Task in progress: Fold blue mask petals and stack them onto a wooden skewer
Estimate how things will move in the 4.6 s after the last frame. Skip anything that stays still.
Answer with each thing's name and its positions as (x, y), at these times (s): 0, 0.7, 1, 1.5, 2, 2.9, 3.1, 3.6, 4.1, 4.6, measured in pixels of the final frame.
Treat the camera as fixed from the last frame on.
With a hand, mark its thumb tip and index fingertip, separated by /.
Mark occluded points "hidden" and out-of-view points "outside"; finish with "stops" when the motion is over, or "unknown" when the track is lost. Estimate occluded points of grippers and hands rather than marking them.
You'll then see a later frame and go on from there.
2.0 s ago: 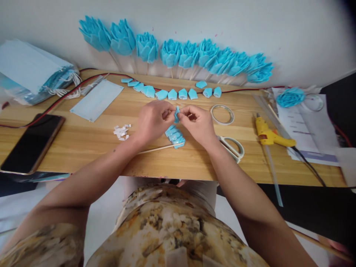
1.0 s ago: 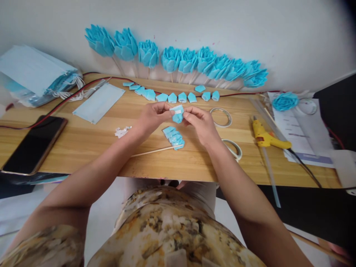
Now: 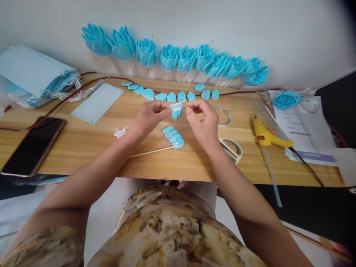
folded blue mask petal: (176, 111) (175, 112) (175, 112) (160, 94) (80, 86) (147, 117) (162, 112) (170, 116) (164, 122) (164, 122)
small white tape backing strip: (176, 105) (175, 108) (175, 108) (179, 108) (123, 127) hidden hidden hidden hidden hidden
left hand: (172, 111)/(169, 114) (174, 115)/(173, 118) (175, 115)/(172, 118) (158, 94)/(152, 98) (74, 86)/(75, 102) (142, 123)/(140, 125) (151, 123)/(153, 125) (154, 127)/(155, 131) (153, 127)/(156, 133) (157, 126)/(157, 133)
right hand: (187, 109)/(184, 110) (179, 114)/(177, 119) (180, 114)/(178, 119) (185, 109)/(184, 114) (130, 129)/(123, 129) (152, 122)/(151, 121) (167, 115)/(167, 115) (173, 116)/(171, 112) (172, 115)/(166, 117) (172, 127)/(172, 129)

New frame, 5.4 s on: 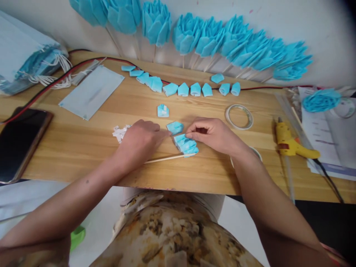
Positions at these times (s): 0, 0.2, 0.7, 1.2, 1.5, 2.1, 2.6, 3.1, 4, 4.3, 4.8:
folded blue mask petal: (163, 111) (163, 111) (163, 111) (163, 111) (163, 111) (163, 111) (163, 111) (163, 111) (163, 111) (170, 115) (185, 116)
left hand: (163, 135)/(165, 137) (162, 136)/(162, 140) (161, 136)/(161, 140) (160, 131)/(165, 135) (165, 133)/(168, 137) (160, 134)/(163, 138) (161, 135)/(164, 138) (162, 138)/(168, 134) (164, 108)/(160, 113) (169, 109)/(165, 112) (182, 111)/(179, 114)
right hand: (185, 135)/(187, 139) (183, 130)/(185, 133) (182, 129)/(184, 132) (183, 129)/(185, 132) (183, 129)/(185, 132) (189, 128)/(176, 132) (199, 124)/(183, 126) (204, 121)/(189, 118) (198, 115)/(187, 108) (198, 116)/(186, 109) (193, 117)/(188, 122)

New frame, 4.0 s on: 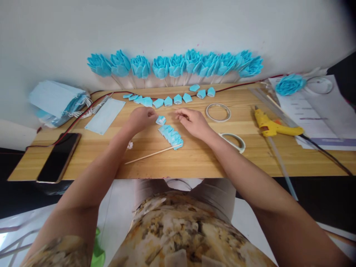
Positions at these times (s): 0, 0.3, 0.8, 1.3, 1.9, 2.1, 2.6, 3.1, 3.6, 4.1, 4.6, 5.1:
folded blue mask petal: (161, 120) (162, 122) (169, 119) (172, 113) (172, 111) (172, 111) (174, 111) (175, 113) (175, 110) (172, 110) (168, 115) (173, 116)
small white tape backing strip: hidden hidden hidden hidden hidden hidden hidden hidden (166, 111) (131, 135) hidden hidden
left hand: (155, 117)/(153, 121) (159, 118)/(158, 120) (166, 115)/(165, 118) (165, 107)/(162, 117) (169, 117)/(172, 119) (170, 117)/(172, 118) (169, 117)/(172, 118) (169, 118)/(171, 121) (159, 113)/(161, 117) (126, 127)/(125, 131) (153, 118)/(156, 115) (168, 114)/(167, 119)
right hand: (181, 117)/(172, 114) (181, 118)/(171, 114) (174, 118)/(173, 123) (179, 114)/(179, 119) (177, 114)/(177, 119) (177, 115)/(176, 119) (176, 116)/(175, 120) (176, 117)/(175, 121) (180, 113)/(180, 117) (178, 114)/(179, 118) (174, 118)/(174, 122) (176, 114)/(173, 117)

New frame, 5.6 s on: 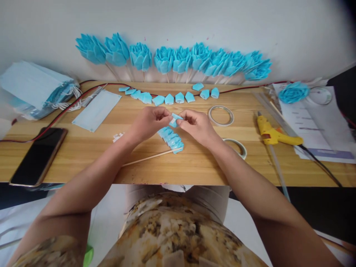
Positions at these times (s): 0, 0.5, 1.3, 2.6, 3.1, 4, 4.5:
left hand: (171, 118)/(169, 123) (165, 110)/(166, 116) (170, 119)/(172, 120) (167, 121)/(171, 124) (170, 119)/(171, 124) (171, 119)/(169, 122) (176, 120)/(172, 121)

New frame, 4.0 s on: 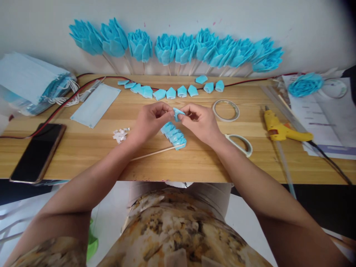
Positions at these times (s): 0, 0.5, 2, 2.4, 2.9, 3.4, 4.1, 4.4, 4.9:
folded blue mask petal: (177, 114) (179, 112) (175, 111) (175, 113) (175, 114) (175, 114) (159, 107) (83, 107) (108, 123)
small white tape backing strip: hidden hidden (175, 107) (175, 110) (175, 110) (175, 111) (178, 109) (139, 121) hidden
left hand: (174, 113)/(172, 117) (179, 114)/(174, 115) (175, 116)/(171, 119) (173, 116)/(171, 121) (173, 117)/(173, 121) (172, 117)/(173, 121) (155, 111)/(153, 114) (87, 116)/(84, 117) (100, 133)/(103, 132)
right hand: (178, 116)/(179, 119) (180, 113)/(183, 117) (181, 112)/(177, 116) (178, 114)/(176, 119) (178, 115)/(176, 119) (180, 115)/(177, 120) (183, 109)/(179, 113) (142, 119)/(140, 124) (120, 118)/(114, 121)

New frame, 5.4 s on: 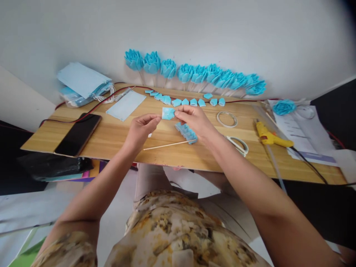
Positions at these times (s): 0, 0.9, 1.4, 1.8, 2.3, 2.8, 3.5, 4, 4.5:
folded blue mask petal: (179, 125) (179, 125) (180, 127) (188, 133) (184, 123) (185, 129) (182, 124) stops
folded blue mask petal: (168, 113) (176, 112) (174, 114) (180, 124) (181, 121) (179, 125) (180, 124) stops
strip of overlapping blue petals: (187, 132) (187, 132) (188, 133) (194, 136) (190, 130) (192, 133) stops
left hand: (162, 119)/(162, 121) (171, 111)/(169, 115) (170, 114)/(169, 117) (175, 123)/(174, 127) (175, 121)/(174, 125) (177, 118)/(173, 121) (175, 119)/(174, 123) (176, 117)/(175, 122) (170, 126)/(175, 131)
right hand: (174, 113)/(175, 117) (184, 108)/(183, 114) (184, 123)/(182, 125) (192, 129)/(192, 133) (188, 121)/(189, 124) (189, 125)/(189, 128) (186, 122)/(187, 124) stops

